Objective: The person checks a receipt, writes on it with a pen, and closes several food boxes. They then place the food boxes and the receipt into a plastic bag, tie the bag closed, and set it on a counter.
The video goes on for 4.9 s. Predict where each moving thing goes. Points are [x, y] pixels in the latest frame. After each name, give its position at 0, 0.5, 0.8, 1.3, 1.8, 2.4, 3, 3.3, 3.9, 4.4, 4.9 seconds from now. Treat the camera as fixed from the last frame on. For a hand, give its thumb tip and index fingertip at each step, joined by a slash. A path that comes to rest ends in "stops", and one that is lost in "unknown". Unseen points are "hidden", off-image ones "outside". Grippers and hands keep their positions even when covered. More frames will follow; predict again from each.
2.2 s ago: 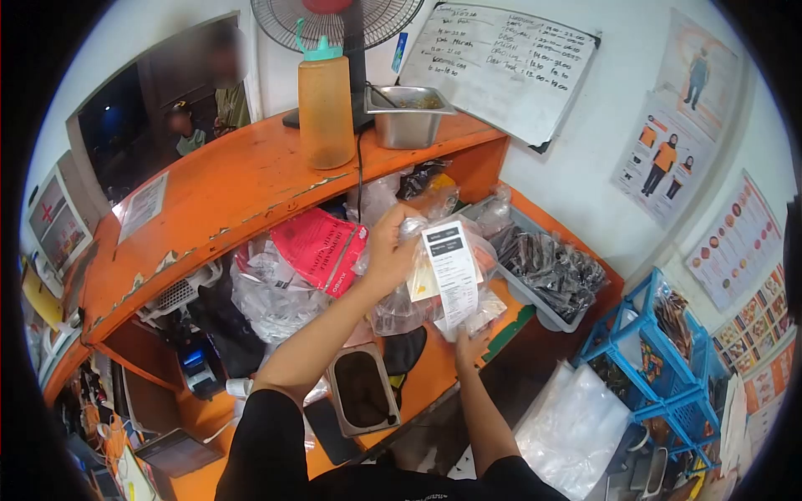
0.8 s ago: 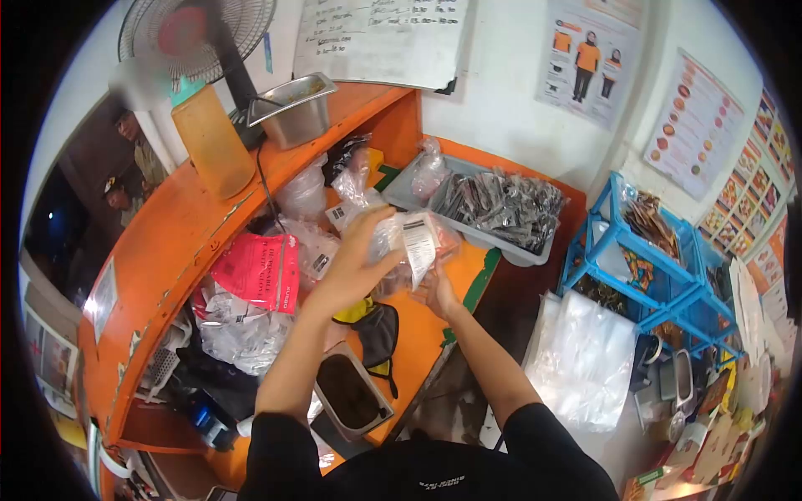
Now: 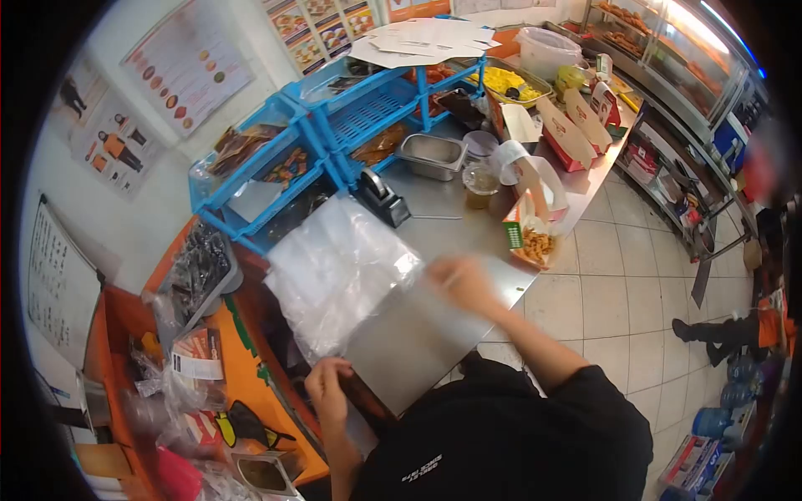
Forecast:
long paper receipt: [505, 160] [505, 160] [505, 160] [427, 309] [425, 319] [428, 320] [374, 387] [322, 497] outside outside outside
pen: [435, 218] [435, 218] [435, 218] [435, 218] [435, 218] [431, 251] [352, 377] [319, 500] [199, 445] [213, 407] [209, 406]
left hand: [333, 360]/[343, 361] [498, 274]/[490, 268] [490, 246]/[480, 244] [416, 326]/[401, 322] [441, 340]/[430, 320] [438, 342]/[401, 311] [384, 409]/[376, 402] outside outside outside outside
right hand: [433, 276]/[432, 274] [543, 230]/[543, 228] [525, 147]/[527, 138] [450, 299]/[468, 299] [441, 257]/[439, 239] [435, 265]/[440, 265] [368, 397]/[356, 387] outside [182, 446]/[196, 446] [202, 411]/[217, 420] [210, 410]/[203, 403]

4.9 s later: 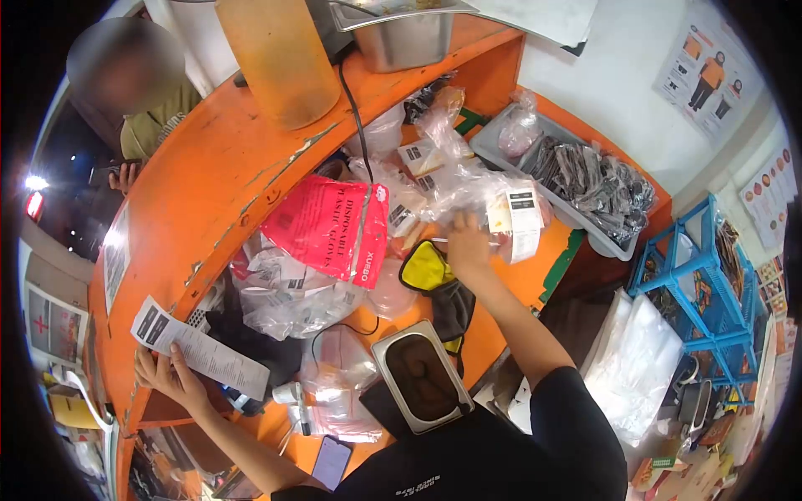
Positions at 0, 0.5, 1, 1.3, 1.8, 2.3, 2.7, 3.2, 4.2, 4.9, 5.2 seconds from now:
clear plastic bag with orange food box and receipt: [504, 210] [529, 244] stops
long paper receipt: [200, 349] [195, 348] [192, 347] [186, 344] [192, 353] [187, 371] [198, 378] outside [615, 477] [621, 470] [622, 469]
pen: [454, 240] [502, 297] hidden hidden hidden hidden hidden outside [608, 497] outside [632, 484]
clear plastic bag with red food box: [445, 188] [445, 188] [449, 181] [445, 188] [448, 188] [125, 251] [120, 233] hidden hidden hidden hidden
left hand: [169, 342]/[169, 347] [170, 346]/[165, 341] [168, 344]/[164, 338] [174, 342]/[168, 340] [174, 348]/[171, 350] [174, 364]/[171, 360] [178, 361]/[176, 357] outside [614, 475]/[632, 457] [613, 473]/[634, 449] [613, 474]/[633, 450]
right hand: [449, 243]/[453, 229] [492, 290]/[503, 288] [451, 182]/[476, 165] [458, 165]/[462, 159] [501, 132]/[513, 104] [91, 164]/[109, 151] [125, 192]/[129, 147] outside outside/[601, 495] outside [640, 473]/[627, 473]

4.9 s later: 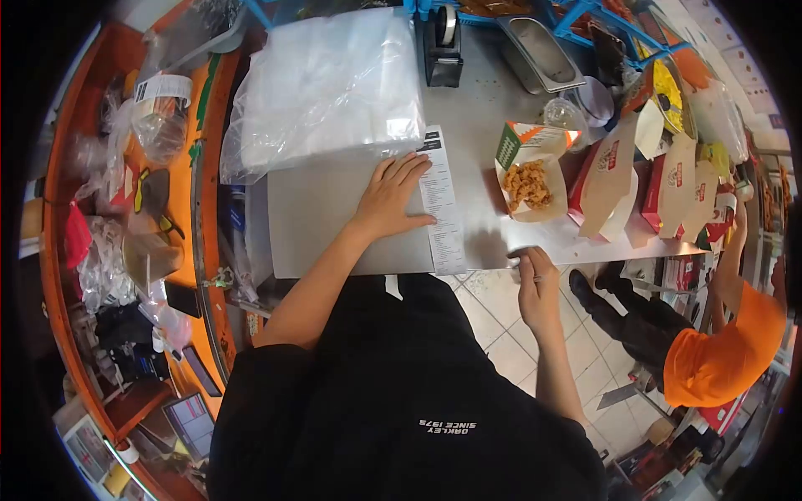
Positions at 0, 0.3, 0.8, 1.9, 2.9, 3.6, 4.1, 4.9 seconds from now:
pen: [518, 258] [483, 216] [473, 197] [535, 231] [503, 272] [467, 222] [465, 232] [463, 238]
green and orange box of fried chicken bits: [530, 178] [530, 178] [530, 178] [512, 166] [481, 127] stops
right hand: [522, 253]/[514, 263] [482, 191]/[460, 202] [442, 180]/[448, 182] [529, 214]/[533, 201] [502, 237]/[485, 223] [451, 197]/[460, 203] [449, 207]/[458, 214] [439, 217]/[447, 222]

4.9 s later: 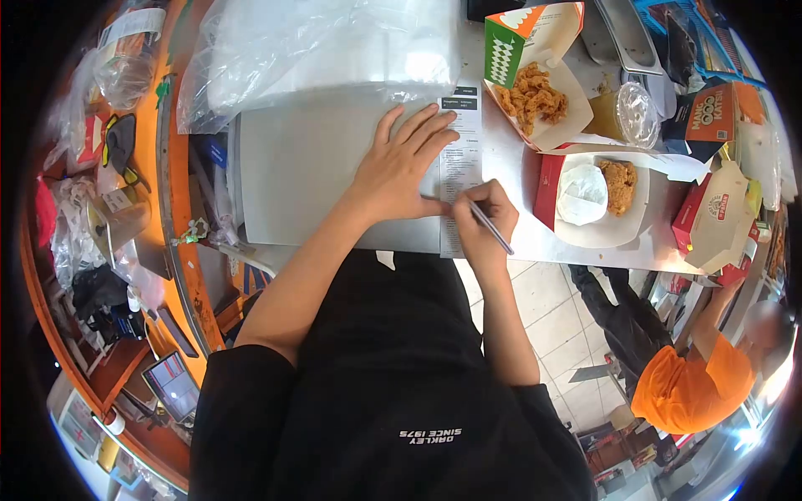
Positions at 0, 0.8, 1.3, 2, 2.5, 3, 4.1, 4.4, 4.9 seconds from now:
pen: [487, 224] [494, 217] [649, 308] [690, 214] [658, 244] [593, 294] [493, 239] [496, 240] [512, 239]
red box with chicken, rice and egg: [714, 215] [714, 215] [714, 215] [711, 215] [679, 219] [668, 208] stops
left hand: [445, 199]/[455, 138] [450, 199]/[460, 143] [453, 203]/[462, 143] [459, 207]/[470, 147] [456, 203]/[469, 145] [453, 200]/[460, 140] unknown
right hand: [461, 191]/[470, 200] [471, 179]/[481, 190] [658, 250]/[647, 230] [688, 214]/[696, 212] [657, 263]/[686, 255] [626, 288]/[580, 266] [470, 202]/[479, 211] [474, 207]/[483, 215] [491, 208]/[498, 217]

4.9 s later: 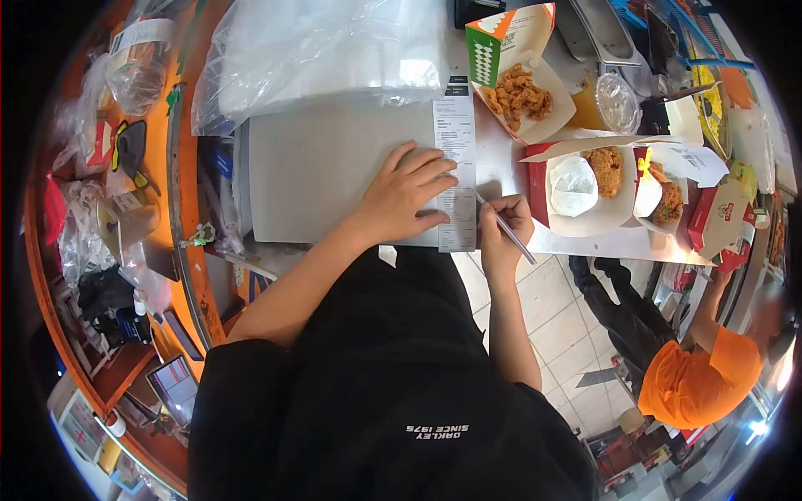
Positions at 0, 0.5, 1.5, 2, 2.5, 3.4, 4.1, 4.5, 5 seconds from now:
pen: [505, 228] [500, 211] [707, 214] [648, 221] [507, 238] [491, 218] [496, 226] [491, 235] [492, 244]
red box with chicken, rice and egg: [719, 218] [719, 218] [719, 227] [695, 209] stops
left hand: [439, 224]/[454, 177] [448, 208]/[455, 158] [449, 210]/[461, 162] [450, 210]/[463, 159] [451, 208]/[455, 156] [449, 205]/[453, 157] [449, 213]/[455, 157] [450, 209]/[454, 155] [449, 216]/[455, 155]
right hand: [484, 200]/[491, 208] [476, 182]/[484, 191] [707, 223]/[711, 220] [693, 263]/[692, 251] [498, 204]/[483, 199] [466, 186]/[476, 197] [473, 192]/[480, 203] [466, 202]/[475, 213] [465, 212]/[472, 221]

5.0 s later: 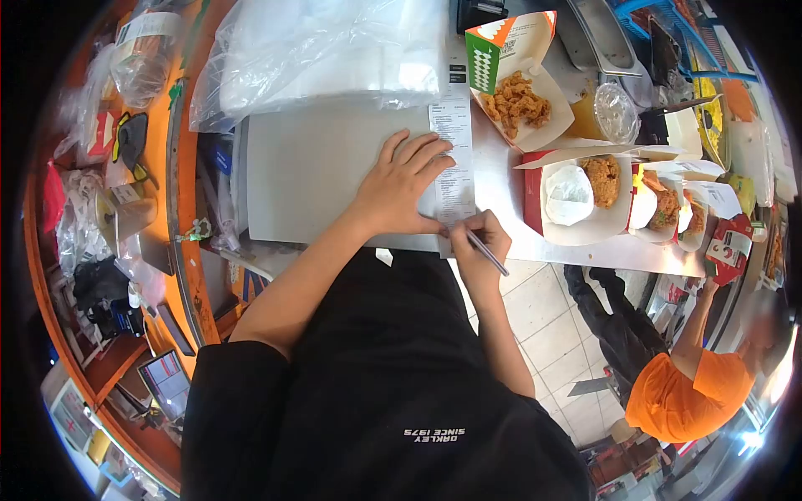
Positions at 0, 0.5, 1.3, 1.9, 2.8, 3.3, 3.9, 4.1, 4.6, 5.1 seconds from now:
long paper receipt: [457, 160] [458, 173] [455, 164] [438, 177] [301, 171] [269, 194] [289, 172] stops
pen: [485, 250] [620, 299] [501, 271] [511, 228] hidden hidden hidden hidden hidden hidden
red box with chicken and wrapped rice: [579, 195] [579, 195] [579, 195] [579, 195] [579, 195] [579, 195] [524, 190] [453, 195] [441, 196] [439, 196]
left hand: [442, 221]/[451, 161] [450, 221]/[460, 166] [445, 225]/[452, 161] [417, 236]/[427, 197] [294, 139]/[290, 102] [299, 138]/[298, 124] [490, 126]/[503, 111] [448, 112]/[462, 94] [430, 119]/[439, 102] [419, 144]/[445, 138]
right hand: [459, 217]/[466, 227] [641, 265]/[660, 264] [477, 236]/[478, 234] [499, 213]/[502, 220] [306, 67]/[309, 54] [635, 7]/[640, 15] [631, 175]/[635, 163] [583, 164]/[587, 144] [555, 189]/[555, 163] [528, 213]/[527, 188]

